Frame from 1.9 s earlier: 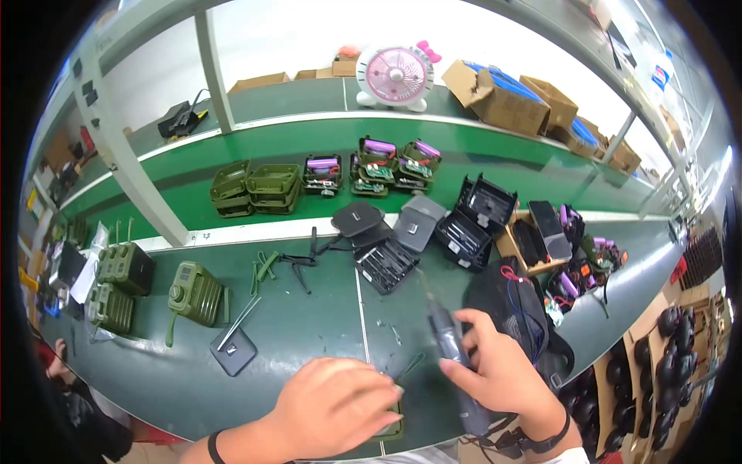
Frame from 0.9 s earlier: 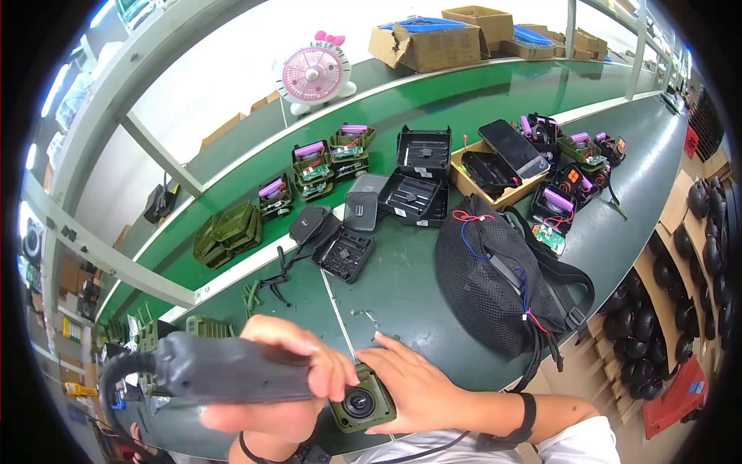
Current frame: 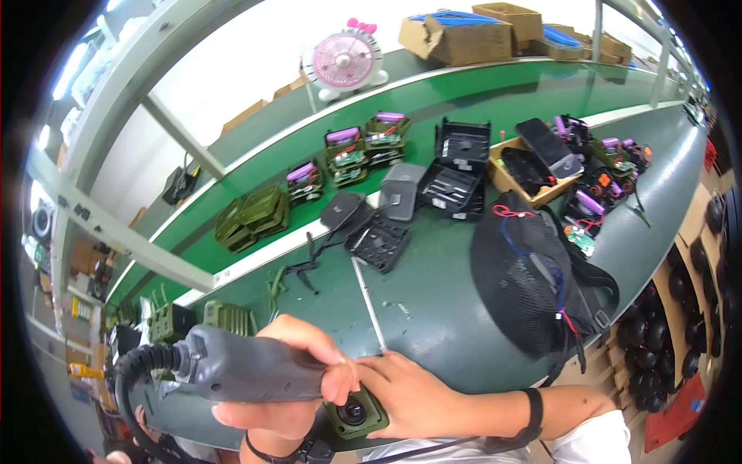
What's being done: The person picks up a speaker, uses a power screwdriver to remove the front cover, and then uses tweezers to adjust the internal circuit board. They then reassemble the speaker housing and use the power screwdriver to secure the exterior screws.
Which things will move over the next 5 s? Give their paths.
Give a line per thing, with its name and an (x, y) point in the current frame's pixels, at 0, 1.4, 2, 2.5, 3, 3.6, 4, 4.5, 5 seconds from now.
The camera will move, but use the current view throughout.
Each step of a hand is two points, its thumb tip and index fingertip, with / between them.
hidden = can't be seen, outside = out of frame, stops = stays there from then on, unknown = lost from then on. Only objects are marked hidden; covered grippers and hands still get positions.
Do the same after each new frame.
gray power screwdriver: (267, 369) (289, 391) (279, 402) (286, 411) (451, 340) (474, 315) (439, 276) stops
green speaker body with purple battery: (355, 412) (358, 415) (366, 408) (363, 404) (345, 433) (339, 406) (313, 376) (270, 349) (262, 326)
green speaker back cover: hidden hidden hidden hidden hidden hidden (353, 364) (372, 353) (361, 362)
left hand: (205, 424)/(323, 353) (249, 441)/(341, 381) (277, 454)/(346, 384) (314, 437)/(346, 387) (424, 388)/(426, 320) (373, 425)/(357, 363) (379, 403)/(340, 326) (352, 391)/(308, 312) (237, 319)/(286, 290)
right hand: (371, 432)/(351, 368) (372, 429)/(347, 371) (372, 426)/(351, 365) (368, 428)/(350, 367) (459, 343)/(413, 329) (460, 337)/(441, 276) (378, 405)/(353, 311) (393, 395)/(365, 314) (397, 392)/(371, 321)

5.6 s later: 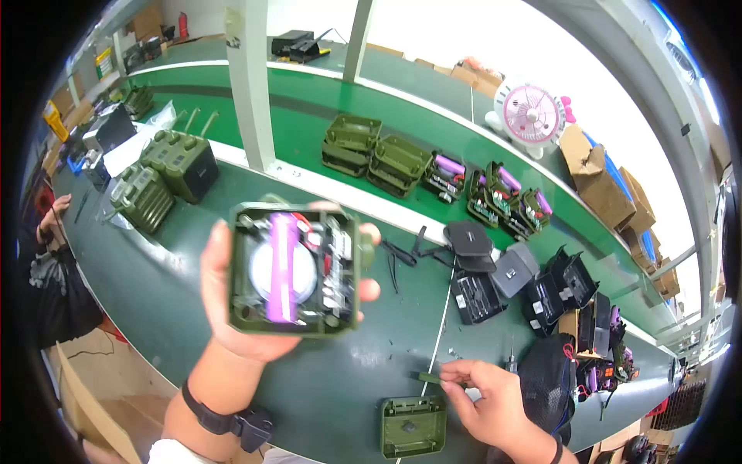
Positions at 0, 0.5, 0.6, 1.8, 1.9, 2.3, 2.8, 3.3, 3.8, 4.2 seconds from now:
green speaker body with purple battery: (294, 270) (352, 320) (412, 347) (433, 388) (423, 384) (383, 395) (371, 385) (364, 363) stops
green strap: (430, 377) hidden hidden (373, 316) stops
left hand: (212, 212)/(331, 201) (295, 288)/(378, 254) (349, 326)/(413, 289) (411, 356)/(423, 326) (405, 346)/(418, 324) (390, 346)/(395, 355) (369, 342)/(364, 331) (371, 397)/(373, 379) (367, 409)/(362, 398) (378, 404)/(374, 391)
right hand: (444, 384)/(446, 365) (407, 396)/(390, 306) (428, 387)/(424, 317) (412, 438)/(473, 356) (411, 437)/(471, 359) (417, 419)/(412, 402) (406, 424)/(415, 416) (406, 418)/(408, 412) (402, 425)/(402, 413) (401, 425)/(404, 412)

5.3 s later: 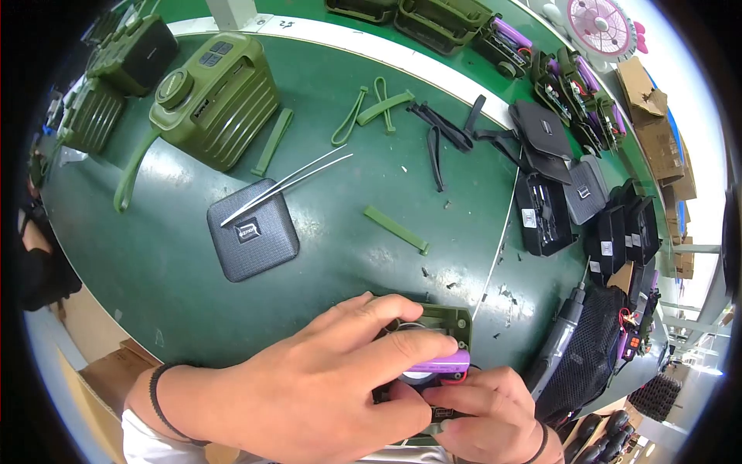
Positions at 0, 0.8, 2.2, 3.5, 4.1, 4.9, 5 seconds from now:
green speaker body with purple battery: (429, 362) (469, 396) (518, 383) hidden (513, 381) (508, 379) (519, 386)
metal tweezers: (286, 184) (286, 184) (449, 365) stops
left hand: (400, 403)/(386, 404) outside/(479, 311) (451, 382)/(467, 363) (443, 379)/(448, 367) (443, 379)/(445, 370) (431, 368)/(438, 367) (448, 375)/(443, 369)
right hand: (432, 414)/(446, 422) (468, 446)/(482, 455) (494, 424)/(536, 327) unknown

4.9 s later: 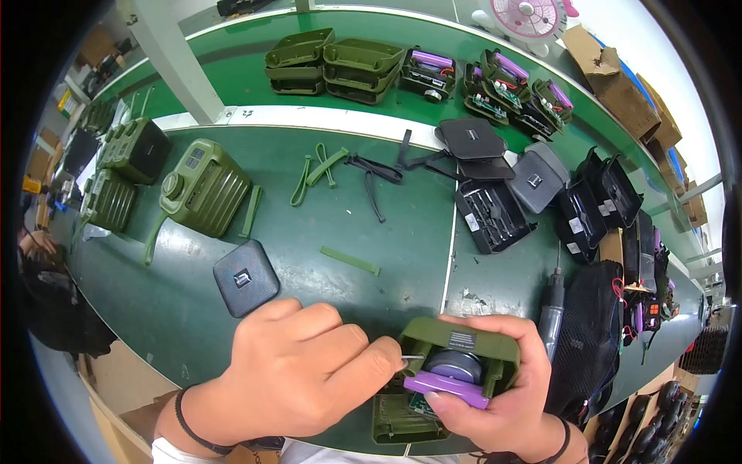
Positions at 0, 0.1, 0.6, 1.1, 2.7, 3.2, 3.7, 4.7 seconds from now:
green speaker body with purple battery: (457, 365) (465, 370) (468, 375) (468, 390) (465, 347) (446, 336) (424, 323) (488, 340)
metal tweezers: (408, 357) (399, 359) (340, 315) (318, 298) hidden hidden hidden (398, 361)
left hand: (374, 358)/(374, 354) (374, 356)/(366, 350) (327, 292)/(312, 242) (310, 276)/(335, 260) (397, 377)/(379, 369) unknown
right hand: (430, 400)/(471, 321) (438, 402)/(476, 318) (468, 387)/(470, 309) (516, 333)/(455, 320) (458, 389)/(500, 278) unknown

